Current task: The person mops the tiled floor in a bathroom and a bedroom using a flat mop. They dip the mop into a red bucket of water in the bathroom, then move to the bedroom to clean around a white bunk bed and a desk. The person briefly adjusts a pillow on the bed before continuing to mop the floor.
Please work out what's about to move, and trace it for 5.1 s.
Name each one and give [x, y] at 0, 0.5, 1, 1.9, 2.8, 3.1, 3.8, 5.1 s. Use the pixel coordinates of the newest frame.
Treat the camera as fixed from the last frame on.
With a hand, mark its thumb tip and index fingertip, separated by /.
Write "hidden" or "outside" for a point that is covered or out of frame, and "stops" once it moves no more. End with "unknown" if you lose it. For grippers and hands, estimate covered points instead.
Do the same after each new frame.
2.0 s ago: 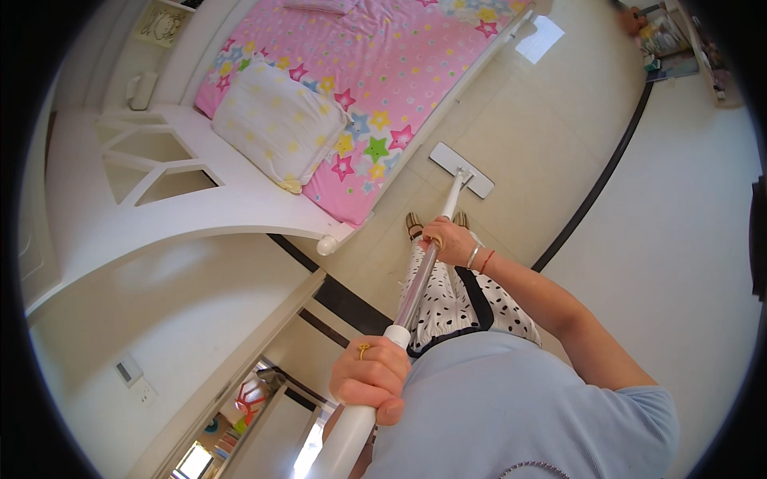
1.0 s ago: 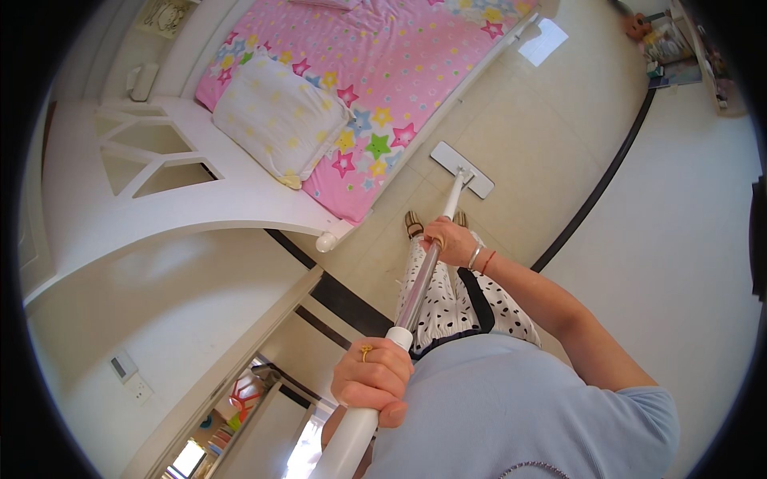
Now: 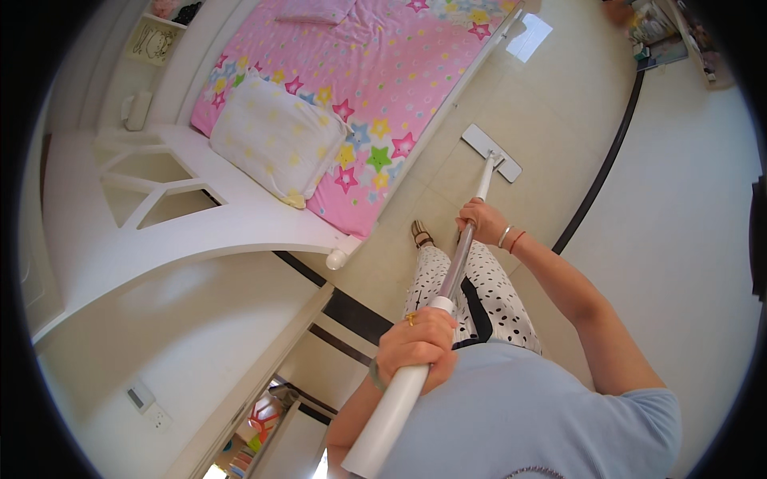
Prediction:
white flat mop with metal pole: [467, 234] [370, 288] [376, 270] [453, 253] [424, 277] [473, 242] [573, 214] [481, 255]
left hand: [455, 348]/[439, 358] [295, 401]/[290, 411] [313, 378]/[309, 388] [418, 374]/[403, 380] [375, 436]/[361, 426] [424, 369]/[411, 368] [568, 270]/[567, 276] [457, 441]/[452, 432]
right hand: [463, 225]/[468, 224] [382, 292]/[378, 289] [399, 267]/[393, 264] [455, 254]/[458, 248] [416, 278]/[417, 275] [460, 248]/[460, 246] [547, 204]/[551, 208] [440, 236]/[450, 244]

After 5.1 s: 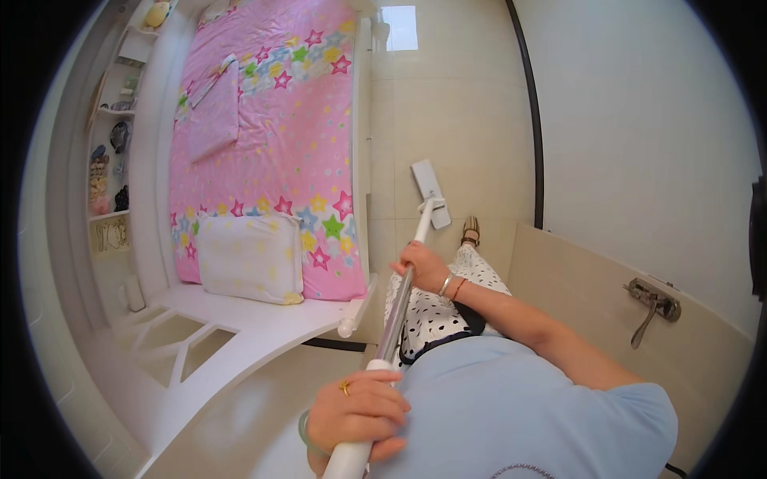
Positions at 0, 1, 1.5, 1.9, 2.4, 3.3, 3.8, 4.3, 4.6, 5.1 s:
white flat mop with metal pole: [409, 273] [558, 172] [566, 102] [552, 40] outside outside outside outside [416, 8] [422, 30]
left hand: [413, 437]/[392, 431] [594, 244]/[589, 249] [610, 141]/[607, 137] [593, 57]/[589, 47] outside outside outside outside outside outside
right hand: [395, 267]/[408, 267] [522, 168]/[527, 169] [533, 106]/[536, 106] [529, 54]/[531, 55] [510, 15]/[512, 15] outside outside [427, 51]/[431, 47] [423, 61]/[430, 54] [439, 89]/[442, 82]

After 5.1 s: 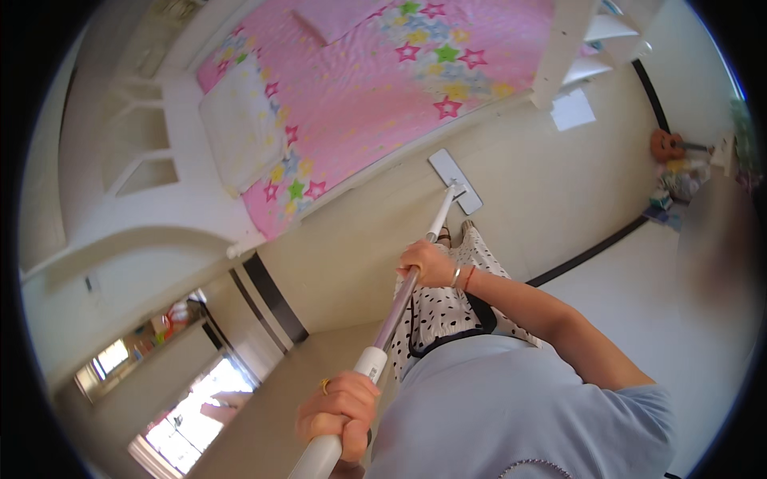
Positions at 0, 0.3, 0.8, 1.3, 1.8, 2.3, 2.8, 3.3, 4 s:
white flat mop with metal pole: [412, 275] [436, 272] [422, 271] [305, 308] [278, 341] [258, 355] [242, 367] [263, 402] [250, 388]
left hand: [369, 413]/[350, 424] [425, 433]/[404, 432] [373, 382]/[356, 396] [241, 400]/[241, 409] [270, 413]/[265, 423] [259, 414]/[253, 420] [232, 405]/[229, 411] [247, 464]/[260, 464] [234, 443]/[242, 447]
right hand: [400, 275]/[411, 273] [434, 269]/[438, 267] [441, 253]/[441, 254] [342, 300]/[340, 297] [305, 332]/[307, 330] [288, 344]/[285, 343] [264, 345]/[263, 343] [289, 372]/[289, 372] [276, 360]/[275, 361]

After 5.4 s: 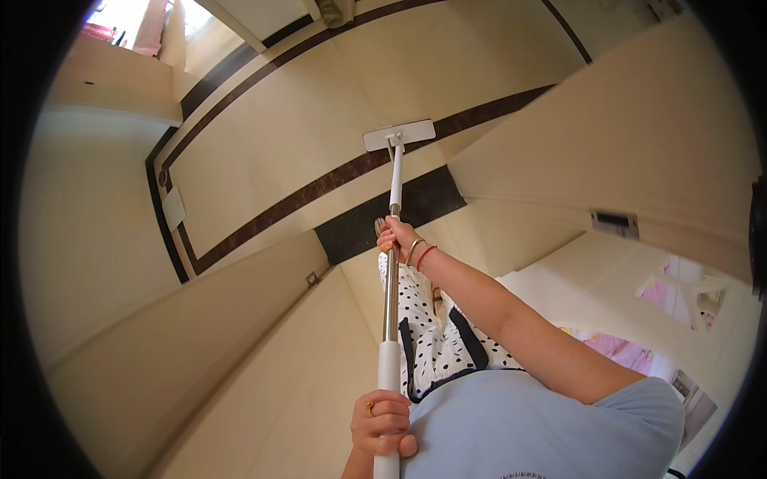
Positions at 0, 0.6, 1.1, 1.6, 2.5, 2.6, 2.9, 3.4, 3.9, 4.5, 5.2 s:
white flat mop with metal pole: [393, 251] [327, 71] [310, 12] [248, 10] [141, 65] [143, 63] [160, 41] outside outside outside outside
left hand: [417, 429]/[398, 433] [252, 111]/[238, 134] [243, 8]/[230, 19] [151, 20]/[148, 30] unknown
right hand: [386, 216]/[384, 225] [340, 88]/[341, 95] [335, 32]/[334, 37] [279, 39]/[279, 40] [157, 88]/[156, 89] [158, 87]/[158, 87] [176, 64]/[177, 65] [253, 24]/[253, 24] [312, 4]/[310, 4] outside/[313, 3] outside

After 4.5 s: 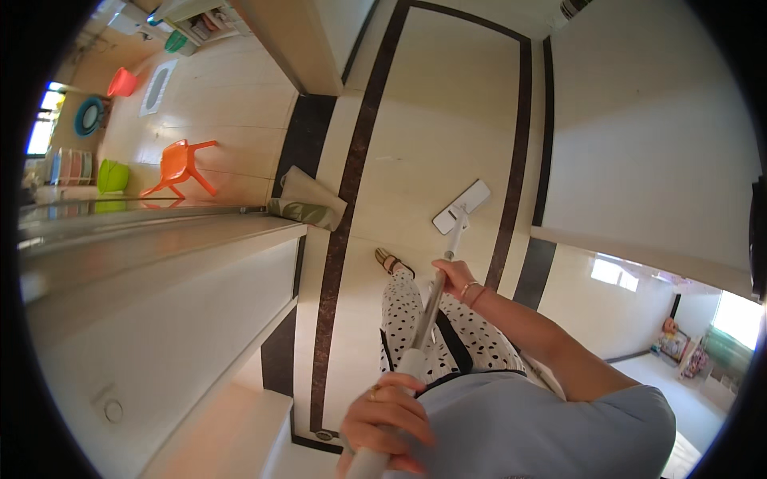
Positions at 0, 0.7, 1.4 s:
white flat mop with metal pole: [439, 284] [370, 257] [556, 247]
left hand: [426, 473]/[407, 444] [351, 459]/[343, 461] [558, 378]/[544, 383]
right hand: [433, 262]/[438, 269] [360, 238]/[364, 244] [534, 217]/[534, 224]

